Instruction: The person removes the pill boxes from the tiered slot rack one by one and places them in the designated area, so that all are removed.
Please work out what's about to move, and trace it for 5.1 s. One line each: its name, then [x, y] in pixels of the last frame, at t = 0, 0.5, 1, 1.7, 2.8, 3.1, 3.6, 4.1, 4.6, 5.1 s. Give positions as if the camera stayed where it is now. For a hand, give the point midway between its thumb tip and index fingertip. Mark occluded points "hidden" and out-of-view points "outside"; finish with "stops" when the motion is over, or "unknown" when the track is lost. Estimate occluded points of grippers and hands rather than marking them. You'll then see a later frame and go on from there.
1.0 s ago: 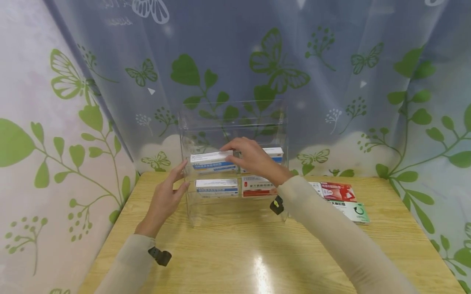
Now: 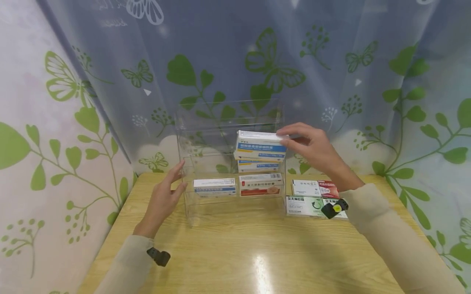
blue and white pill box with yellow stripe: [261, 145] [303, 174] [319, 211] [314, 232] [313, 232] stops
right hand: [277, 138] [317, 165] [328, 196] [319, 214] [324, 228] [323, 226] [323, 225] [327, 193] [299, 160] [272, 154]

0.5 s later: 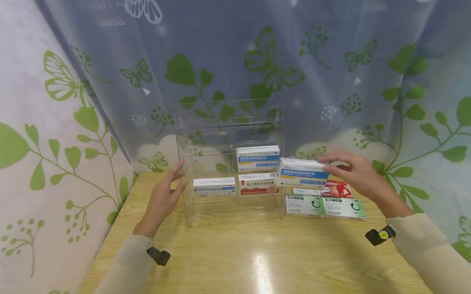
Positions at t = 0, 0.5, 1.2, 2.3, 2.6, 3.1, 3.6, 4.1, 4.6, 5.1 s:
blue and white pill box with yellow stripe: [302, 173] [318, 210] [314, 231] [313, 231] stops
blue and white pill box with yellow stripe: [258, 158] [258, 158] [258, 158] [258, 158] [258, 158] [258, 158] [258, 158] [258, 158] [258, 158] [241, 159]
right hand: [316, 164] [328, 195] [319, 213] [323, 227] [322, 225] [323, 224] [327, 192] [299, 159] [271, 154] [256, 155]

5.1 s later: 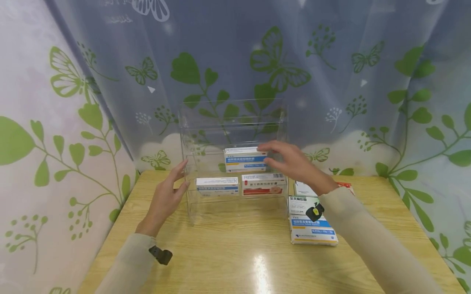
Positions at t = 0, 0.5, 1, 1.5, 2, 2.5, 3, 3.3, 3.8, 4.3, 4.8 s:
blue and white pill box with yellow stripe: [246, 159] [246, 160] [259, 141] [309, 163] [344, 206] [359, 230] [366, 237] [362, 235] [359, 234] stops
right hand: [260, 155] [257, 155] [275, 138] [323, 156] [355, 193] [367, 215] [372, 219] [368, 218] [367, 222] [364, 222] [370, 209]

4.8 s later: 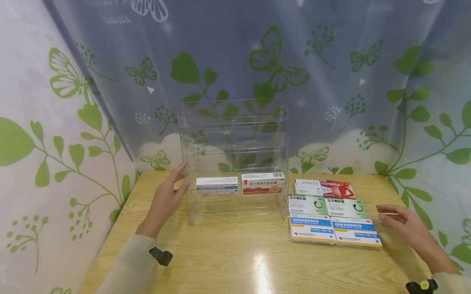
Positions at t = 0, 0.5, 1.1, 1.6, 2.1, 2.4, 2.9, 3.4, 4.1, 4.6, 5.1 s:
white and blue pill box with barcode: [217, 186] [217, 186] [217, 186] [217, 186] [217, 186] [217, 187] [217, 185] [218, 174] [263, 184] [304, 218] [318, 252]
right hand: [369, 207] [345, 181] [289, 167] [245, 171] [231, 178] [230, 182] [229, 179] [233, 169] [279, 176] [316, 206] [329, 234]

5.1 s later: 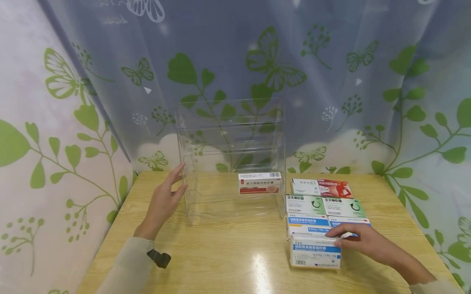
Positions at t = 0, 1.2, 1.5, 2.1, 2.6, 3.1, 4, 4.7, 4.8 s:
right hand: [326, 233] [324, 248] [325, 248] [325, 248] [327, 246] [327, 245] [305, 187] [268, 172] [267, 172]

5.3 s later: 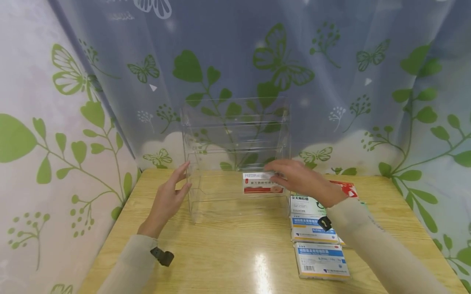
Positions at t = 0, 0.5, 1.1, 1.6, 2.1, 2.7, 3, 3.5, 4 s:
white and red pill box: [264, 183] [252, 184] [250, 185] [255, 170] [301, 182] [368, 243] [382, 266] [373, 263] [373, 263]
right hand: [266, 175] [256, 180] [260, 180] [269, 167] [316, 178] [373, 225] [383, 243] [377, 240] [379, 246]

